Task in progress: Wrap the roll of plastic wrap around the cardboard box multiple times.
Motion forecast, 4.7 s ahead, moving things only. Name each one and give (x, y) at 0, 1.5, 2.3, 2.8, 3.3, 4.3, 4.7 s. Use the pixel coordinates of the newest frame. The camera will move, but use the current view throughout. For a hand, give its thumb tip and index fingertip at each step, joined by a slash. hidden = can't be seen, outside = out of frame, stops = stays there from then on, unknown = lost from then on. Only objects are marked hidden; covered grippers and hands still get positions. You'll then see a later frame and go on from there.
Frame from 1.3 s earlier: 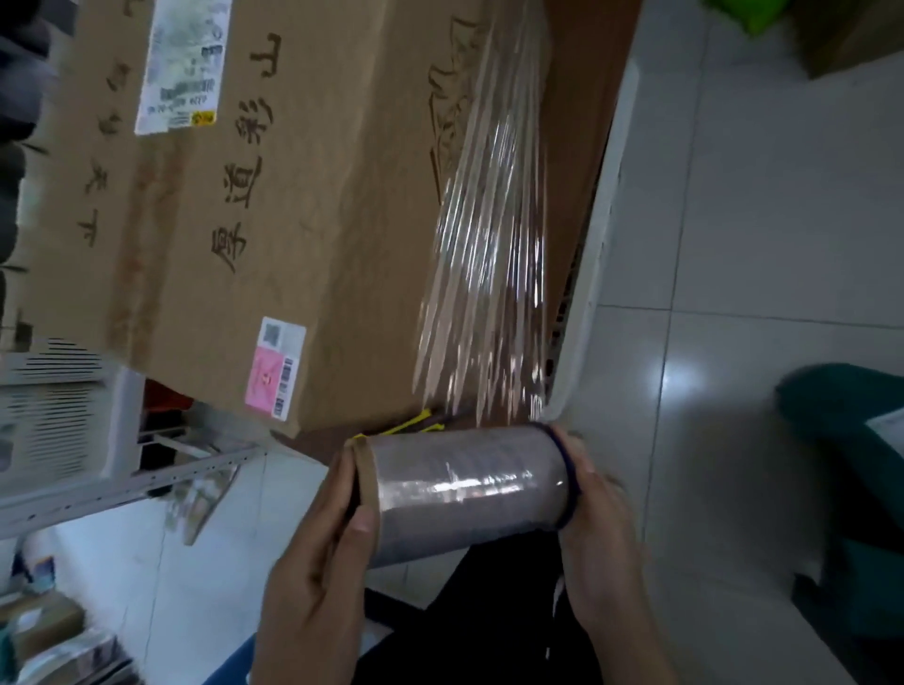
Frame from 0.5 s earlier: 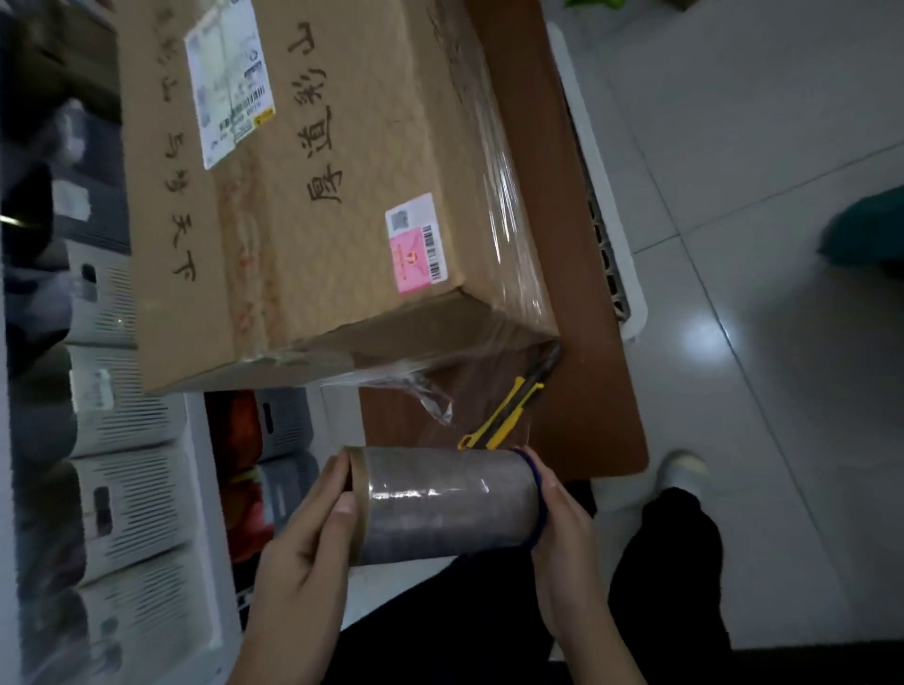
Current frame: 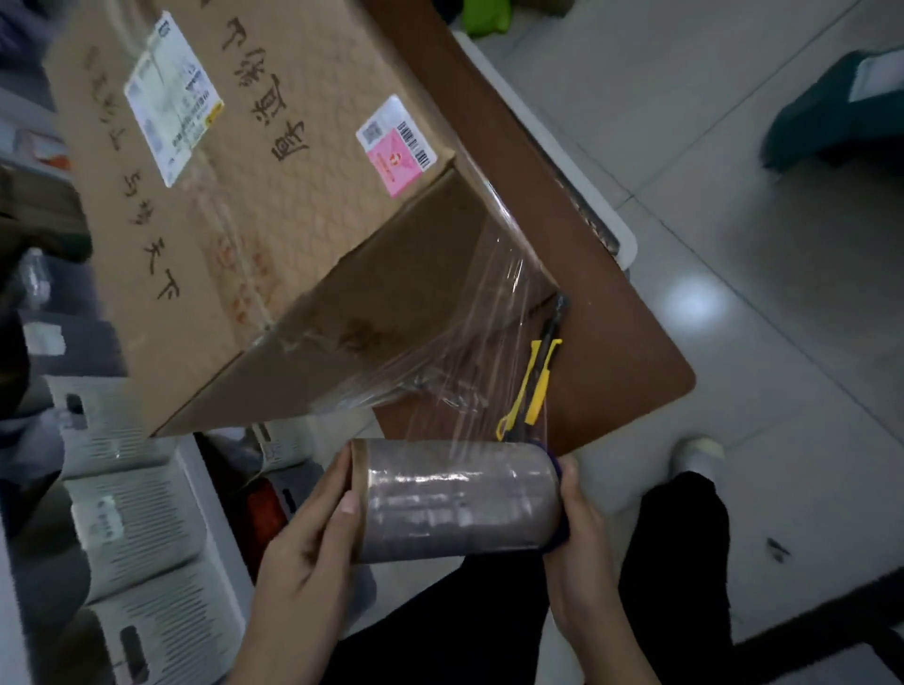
roll of clear plastic wrap: (455, 499) (229, 493) (206, 378) (220, 306) (119, 264) (124, 69) (204, 8)
left hand: (351, 497)/(361, 449) (148, 465)/(181, 433) (129, 341)/(165, 341) unknown
right hand: (562, 461)/(514, 449) (329, 503)/(322, 482) (279, 422)/(293, 400) (240, 372)/(254, 355) (165, 326)/(206, 309) (155, 147)/(162, 129) (202, 86)/(211, 74)

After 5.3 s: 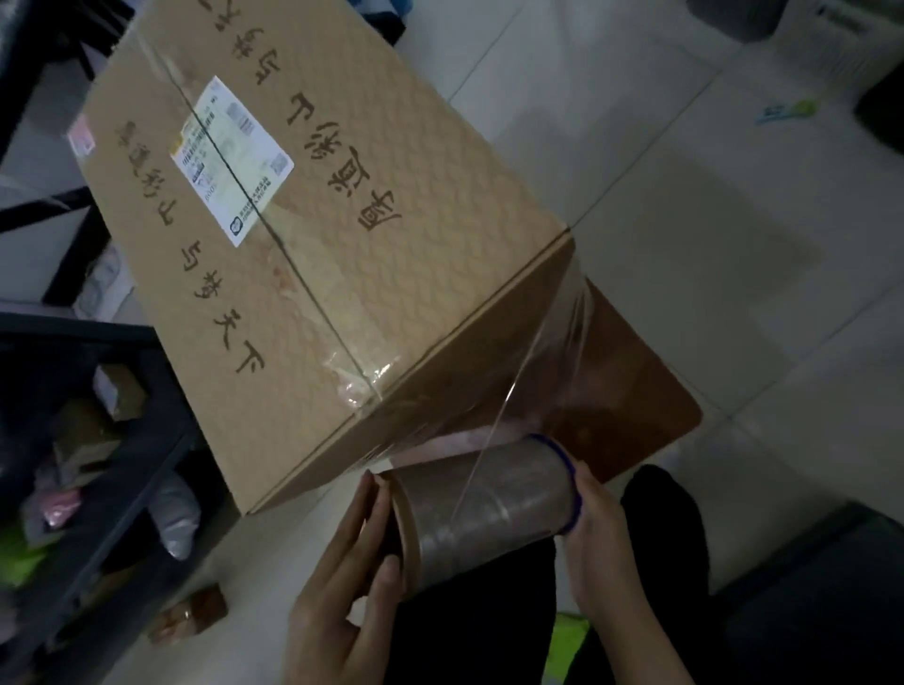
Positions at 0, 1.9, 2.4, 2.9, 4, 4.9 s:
roll of clear plastic wrap: (480, 510) (225, 412) (166, 300) (148, 231) (198, 81) (275, 71)
right hand: (572, 460)/(540, 448) (272, 456)/(264, 439) (234, 350)/(247, 329) (208, 288)/(211, 270) (223, 145)/(237, 148) (272, 117)/(292, 125)

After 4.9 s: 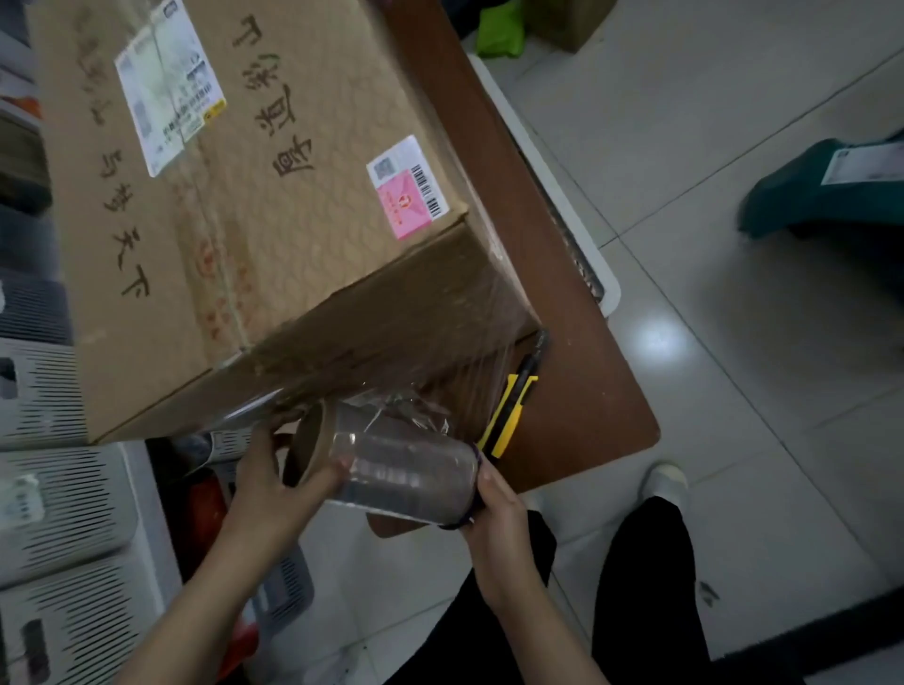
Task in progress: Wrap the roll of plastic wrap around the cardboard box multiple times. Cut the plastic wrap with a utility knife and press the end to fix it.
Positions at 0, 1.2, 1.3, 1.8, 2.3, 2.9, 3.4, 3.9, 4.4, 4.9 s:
roll of clear plastic wrap: (391, 465) (387, 496) (378, 500) (343, 512) (349, 510) (347, 513) (332, 477) (349, 474) (296, 475) (296, 475)
yellow and black utility knife: (513, 400) (603, 467) (495, 522) (417, 484) (437, 488) (518, 535) (577, 429) (574, 410) (553, 439) (553, 439)
left hand: (354, 449)/(306, 411) (353, 432)/(355, 483) (347, 434)/(355, 484) (334, 439)/(328, 495) (326, 439)/(330, 481) (310, 460)/(319, 460) (347, 493)/(330, 517) (374, 503)/(356, 522) (392, 450)/(378, 412) (472, 409)/(478, 411)
right hand: (480, 466)/(460, 444) (543, 483)/(572, 470) (480, 517)/(484, 502) (444, 542)/(437, 516) (487, 559)/(470, 531) (518, 549)/(532, 540) (573, 461)/(598, 425) (564, 428)/(598, 390) (546, 387)/(515, 388) (526, 406)/(518, 399)

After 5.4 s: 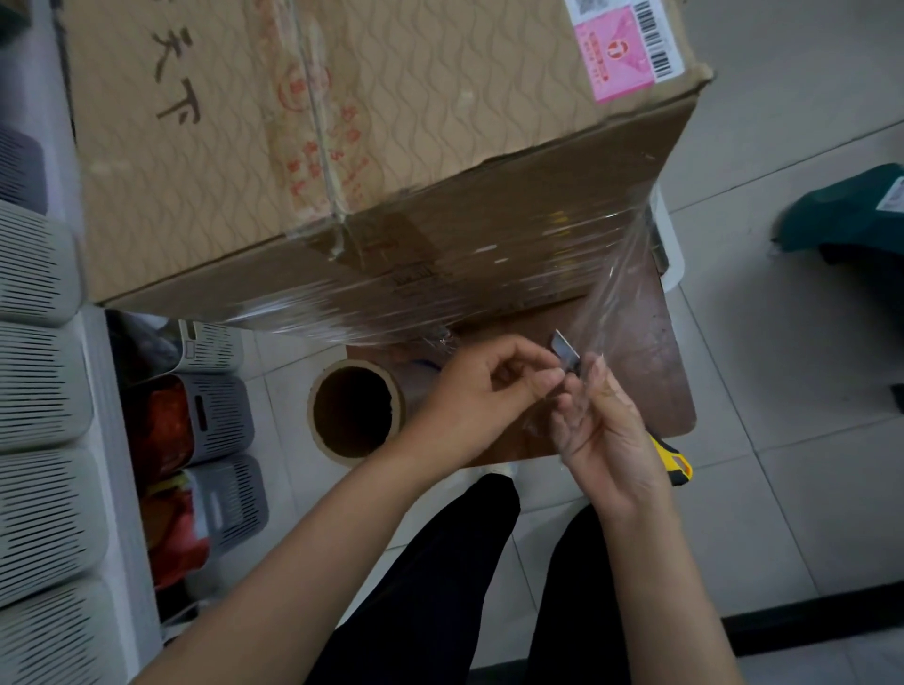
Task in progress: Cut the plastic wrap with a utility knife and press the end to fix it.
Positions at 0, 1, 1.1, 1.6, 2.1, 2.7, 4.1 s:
left hand: (554, 375)/(560, 368) (529, 391)/(523, 376) (506, 378)/(506, 357) (412, 317)/(404, 303) (370, 276)/(350, 307) (355, 281)/(325, 318) (328, 279)/(313, 318)
right hand: (590, 369)/(583, 363) (572, 387)/(536, 388) (560, 402)/(537, 392) (466, 353)/(461, 347) (448, 313)/(450, 325) (448, 313)/(470, 334) (454, 346)/(427, 335)

